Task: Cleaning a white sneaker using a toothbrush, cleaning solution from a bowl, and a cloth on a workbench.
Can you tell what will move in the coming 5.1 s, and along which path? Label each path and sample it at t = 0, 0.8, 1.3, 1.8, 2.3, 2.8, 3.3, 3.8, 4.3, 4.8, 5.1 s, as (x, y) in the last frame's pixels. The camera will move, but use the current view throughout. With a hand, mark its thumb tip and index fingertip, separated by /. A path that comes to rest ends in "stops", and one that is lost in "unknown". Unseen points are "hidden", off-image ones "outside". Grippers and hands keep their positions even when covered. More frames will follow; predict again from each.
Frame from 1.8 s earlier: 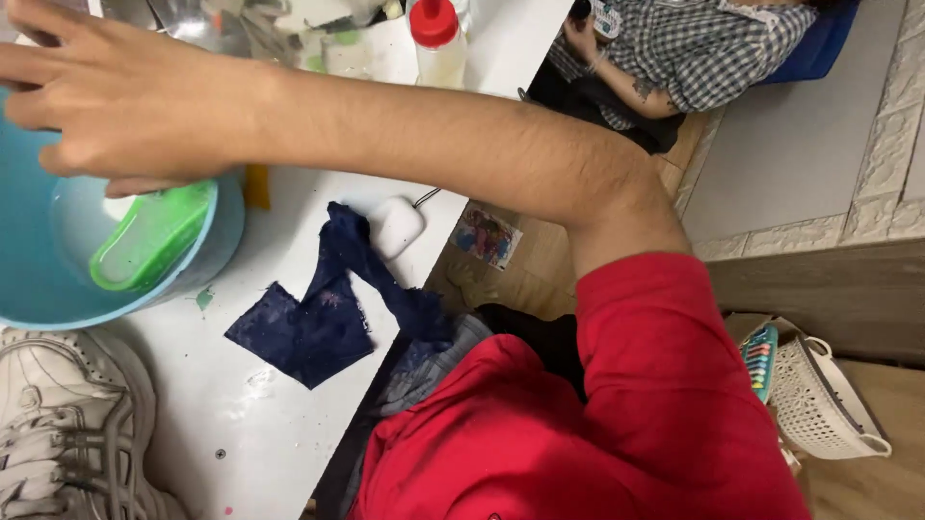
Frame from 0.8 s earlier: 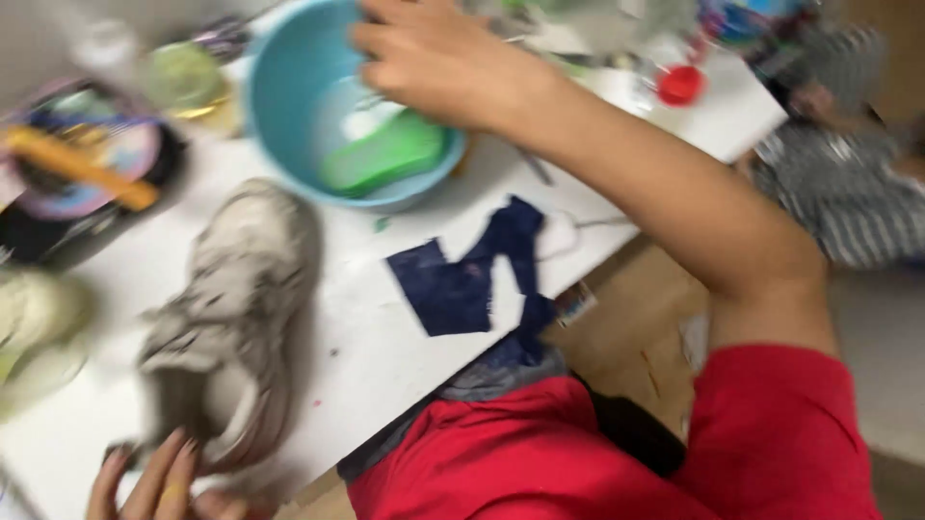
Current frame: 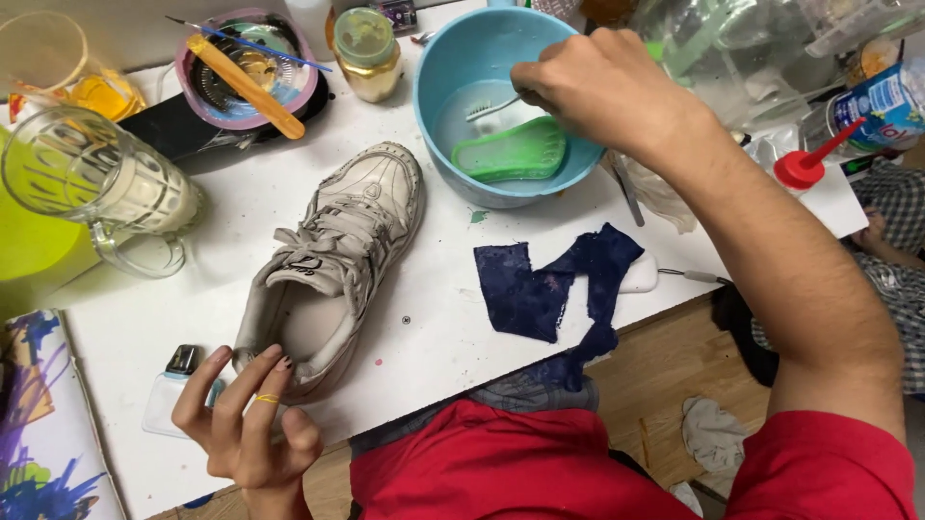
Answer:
white sneaker with silver stripes: (332, 267) (332, 267) (335, 259) (375, 280) (402, 261) (399, 263) (402, 265) (402, 262) (392, 271) stops
white toothbrush: (517, 98) (485, 114) (526, 107) (637, 118) (601, 177) (437, 399) (434, 396) (450, 353) (424, 417) (423, 400) (432, 383)
left hand: (287, 415)/(287, 370) (312, 371)/(312, 349) (316, 375)/(290, 380) (326, 373)/(341, 356) (369, 384)/(375, 353) (354, 405)/(380, 364) (366, 411)/(380, 368) (365, 411)/(384, 365) (351, 407)/(391, 367) (350, 405)/(386, 372) (349, 406)/(386, 375)
right hand: (553, 86)/(553, 93) (497, 102)/(518, 101) (542, 97)/(554, 87) (664, 121)/(657, 114) (620, 166)/(624, 177) (416, 383)/(465, 370) (456, 355)/(476, 368) (454, 311)/(495, 316) (428, 408)/(454, 401) (398, 365)/(454, 369) (410, 355)/(469, 353)

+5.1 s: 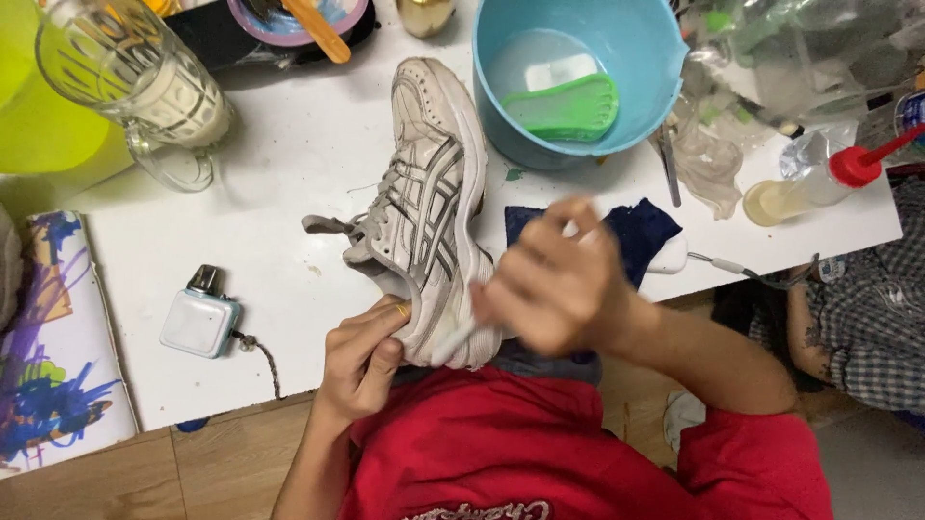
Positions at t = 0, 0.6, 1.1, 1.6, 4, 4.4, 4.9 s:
white toothbrush: (481, 321) (484, 320) (481, 349) (491, 338) (480, 348) (474, 349) (467, 364)
left hand: (387, 337)/(422, 313) (393, 342)/(421, 315) (402, 350)/(422, 311) (403, 349)/(418, 311) (401, 348)/(420, 308) (399, 343)/(429, 311) (391, 342)/(423, 318)
right hand: (466, 289)/(517, 298) (464, 295)/(516, 303) (453, 325)/(502, 347) (477, 303)/(534, 329) (514, 293)/(530, 321) (474, 313)/(504, 327) (470, 322)/(497, 344)

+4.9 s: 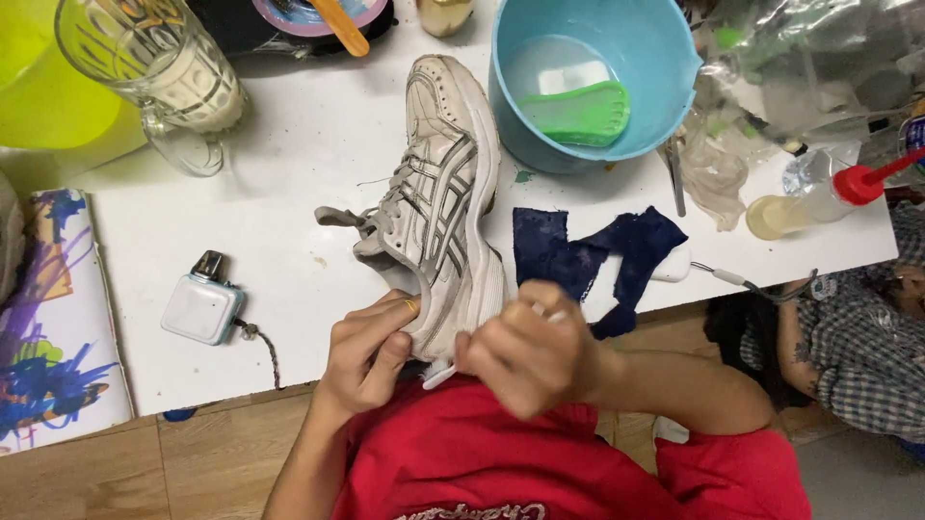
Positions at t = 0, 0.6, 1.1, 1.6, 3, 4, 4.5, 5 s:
white toothbrush: (471, 357) (470, 357) (501, 314) (490, 330) (479, 348) (522, 311) (528, 319) (511, 321)
left hand: (395, 332)/(427, 310) (394, 332)/(427, 308) (400, 331)/(432, 309) (402, 330)/(430, 309) (404, 333)/(432, 309) (417, 339)/(429, 302) stops
right hand: (477, 314)/(501, 339) (477, 313)/(504, 341) (508, 281)/(530, 306) (495, 294)/(518, 316) (494, 306)/(514, 332) (552, 280)/(571, 297) (550, 291)/(571, 322) (512, 289)/(552, 313)

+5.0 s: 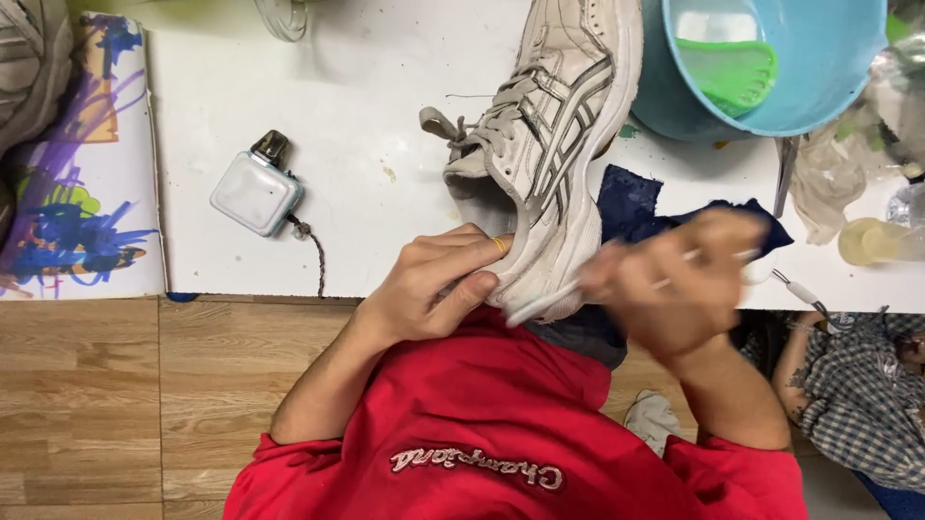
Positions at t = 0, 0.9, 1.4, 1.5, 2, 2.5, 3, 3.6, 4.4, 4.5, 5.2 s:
white sneaker with silver stripes: (549, 147) (551, 149) (546, 149) (550, 139) (556, 145) (564, 170) (502, 158) (491, 166) (494, 174) (496, 171) (511, 169)
white toothbrush: (584, 286) (568, 295) (873, 85) (844, 75) (847, 27) stops
torn navy blue cloth: (672, 221) (672, 221) (672, 221) (672, 221) (661, 232) (701, 260) (649, 279) (607, 264) (608, 294) (603, 296) (677, 323)
left hand: (491, 281)/(510, 241) (489, 275)/(519, 252) (484, 284)/(500, 248) (483, 281)/(498, 247) (505, 301)/(512, 253) (550, 323)/(546, 297) (597, 288)/(585, 247) (599, 277)/(604, 224) (610, 265)/(617, 219) (613, 266)/(625, 217) (618, 268)/(643, 205)
right hand: (603, 253)/(637, 289) (605, 251)/(616, 285) outside outside (626, 270)/(643, 234) (716, 279)/(726, 286) (663, 276)/(673, 272) (606, 277)/(603, 249) (568, 329)/(604, 290) (553, 329)/(592, 294) (778, 333)/(767, 297)

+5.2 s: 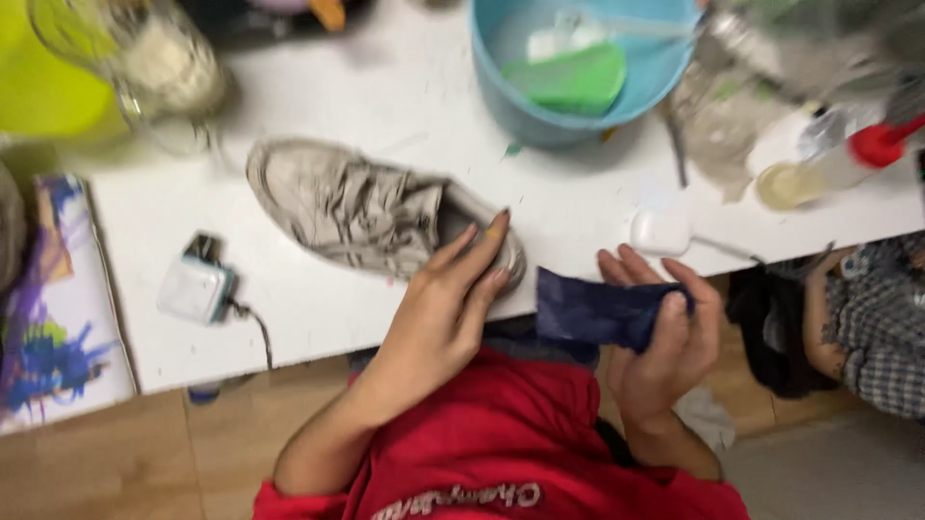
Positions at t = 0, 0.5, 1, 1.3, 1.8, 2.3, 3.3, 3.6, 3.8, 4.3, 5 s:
white sneaker with silver stripes: (379, 217) (379, 216) (379, 214) (384, 209) (385, 208) (381, 208) (359, 228) (358, 227) (356, 230) (365, 223) (353, 205)
torn navy blue cloth: (607, 311) (531, 268) (524, 267) (525, 266) (531, 282) (526, 285) (537, 285) (538, 296) (543, 307) (545, 318) (522, 338)
left hand: (502, 277)/(508, 215) (504, 278)/(514, 219) (505, 275)/(514, 222) (504, 276)/(513, 227) (494, 276)/(512, 223) (489, 272)/(508, 222) (501, 267)/(495, 214) (492, 277)/(492, 212) (501, 270)/(495, 211) (517, 274)/(511, 221) (446, 301)/(456, 258)
right hand: (672, 299)/(662, 266) (546, 238)/(521, 218) (534, 225)/(502, 206) (545, 250)/(517, 221) (540, 298)/(531, 258) (517, 324)/(527, 281) (443, 351)/(467, 310) (436, 363)/(462, 320) (427, 427)/(439, 391) (426, 462)/(411, 440) (571, 301)/(547, 274)

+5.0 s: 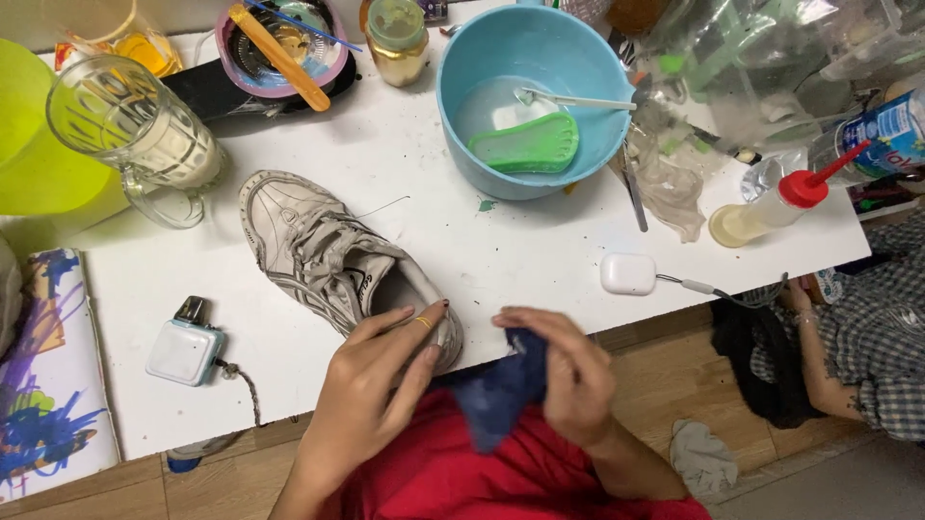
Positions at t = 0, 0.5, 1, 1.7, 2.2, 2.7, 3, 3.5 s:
torn navy blue cloth: (506, 383) (550, 267) (461, 264) (492, 292) (500, 290) (522, 331) (603, 379) (695, 391)
right hand: (549, 345)/(524, 321) (603, 264)/(589, 230) (478, 242)/(456, 219) (562, 391)/(554, 367) (562, 362)/(592, 364) (620, 401)/(616, 396) (769, 421)/(753, 405) (823, 420)/(845, 356)

